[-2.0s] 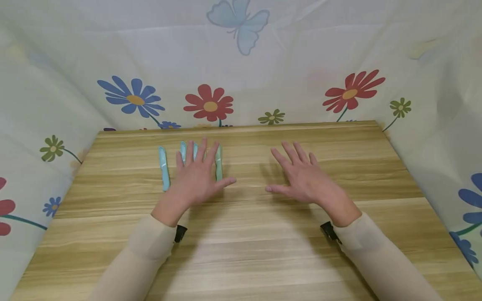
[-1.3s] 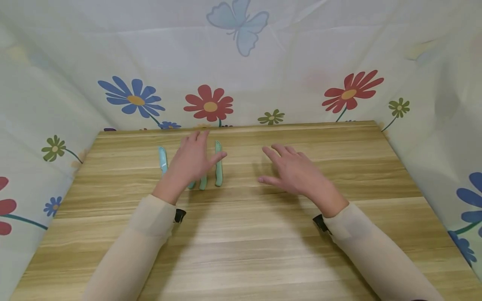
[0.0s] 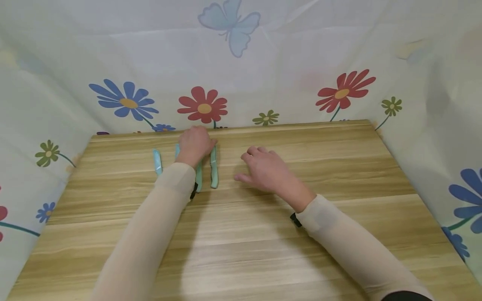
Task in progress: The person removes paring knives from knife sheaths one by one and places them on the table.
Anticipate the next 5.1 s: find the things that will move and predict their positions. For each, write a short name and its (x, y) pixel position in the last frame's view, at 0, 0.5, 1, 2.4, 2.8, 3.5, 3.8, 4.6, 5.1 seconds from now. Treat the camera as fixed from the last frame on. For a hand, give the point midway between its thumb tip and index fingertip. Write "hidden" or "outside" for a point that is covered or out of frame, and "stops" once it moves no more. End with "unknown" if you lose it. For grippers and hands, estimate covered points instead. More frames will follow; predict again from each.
green-handled paring knife: (214, 168) (214, 168) (215, 168) (216, 168) (218, 167) (223, 166) (226, 162) (233, 150) (240, 149)
green knife sheath: (213, 156) (213, 156) (213, 157) (213, 157) (214, 157) (217, 157) (219, 152) (225, 140) (228, 140)
left hand: (206, 143) (207, 144) (208, 144) (207, 141) (208, 144) (207, 147) (209, 144) (217, 131) (217, 132)
right hand: (235, 168) (231, 170) (229, 172) (219, 183) (220, 182) (229, 178) (231, 176) (239, 166) (249, 159)

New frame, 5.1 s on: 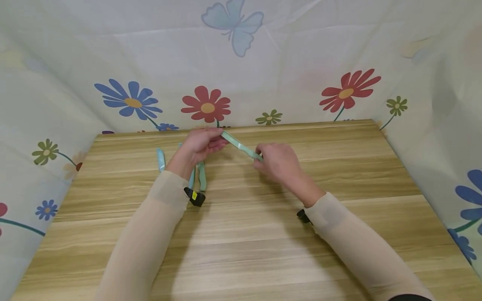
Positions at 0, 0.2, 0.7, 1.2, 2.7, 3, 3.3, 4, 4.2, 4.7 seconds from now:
green-handled paring knife: (242, 148) (246, 147) (249, 150) (250, 154) (253, 158) (252, 158) (252, 158) (250, 159) (251, 160) (256, 165)
green knife sheath: (231, 140) (233, 140) (234, 148) (236, 156) (236, 159) (236, 159) (239, 159) (241, 161) (242, 161) (247, 166)
left hand: (220, 132) (222, 133) (222, 145) (221, 153) (225, 151) (234, 155) (237, 158) (238, 160) (238, 162) (242, 166)
right hand: (252, 159) (256, 157) (262, 154) (264, 154) (267, 158) (267, 158) (266, 158) (265, 159) (264, 159) (256, 164)

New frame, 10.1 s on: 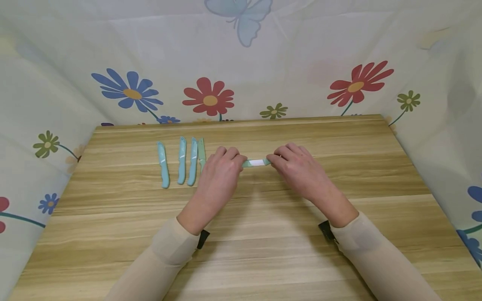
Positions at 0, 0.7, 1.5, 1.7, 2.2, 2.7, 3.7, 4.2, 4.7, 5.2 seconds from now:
green-handled paring knife: (264, 162) (264, 162) (268, 160) (268, 159) (271, 157) (272, 156) (279, 155) (296, 159) (312, 165) (318, 169)
green knife sheath: (246, 164) (244, 164) (242, 162) (242, 162) (240, 161) (239, 160) (240, 160) (256, 164) (272, 165) (289, 166)
left hand: (239, 164) (237, 164) (235, 163) (234, 163) (233, 162) (231, 160) (233, 161) (247, 166) (261, 166) (278, 167)
right hand: (265, 163) (266, 163) (269, 161) (270, 160) (272, 159) (272, 158) (279, 157) (296, 164) (308, 170) (314, 175)

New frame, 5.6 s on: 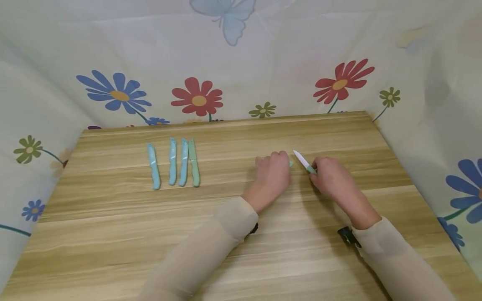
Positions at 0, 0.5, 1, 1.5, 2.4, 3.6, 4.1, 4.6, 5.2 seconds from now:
green knife sheath: (291, 165) hidden hidden hidden hidden (306, 188) (303, 181) stops
left hand: (278, 168) (287, 166) (291, 167) (295, 167) (297, 169) (295, 166) (280, 160) (260, 155) (228, 146)
right hand: (305, 173) (308, 175) (309, 176) (309, 176) (307, 178) (306, 171) (299, 161) (287, 160) (272, 160)

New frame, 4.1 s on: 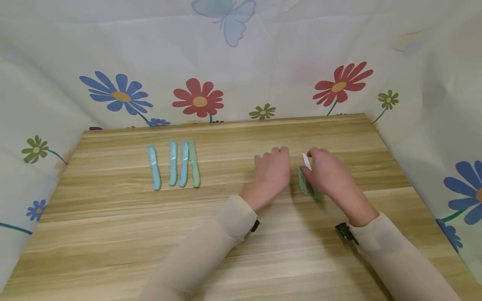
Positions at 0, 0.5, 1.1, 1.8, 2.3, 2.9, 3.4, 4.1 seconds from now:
green paring knife in sheath: (194, 164) (194, 164) (194, 164) (194, 164) (194, 164) (196, 165) (196, 166) (205, 165)
left hand: (280, 161) (260, 156) (228, 147) (194, 140) (190, 144) (190, 141) (189, 138) (193, 138)
right hand: (299, 162) (287, 161) (272, 161) (244, 164) (234, 172) (226, 172) (221, 172) (209, 183)

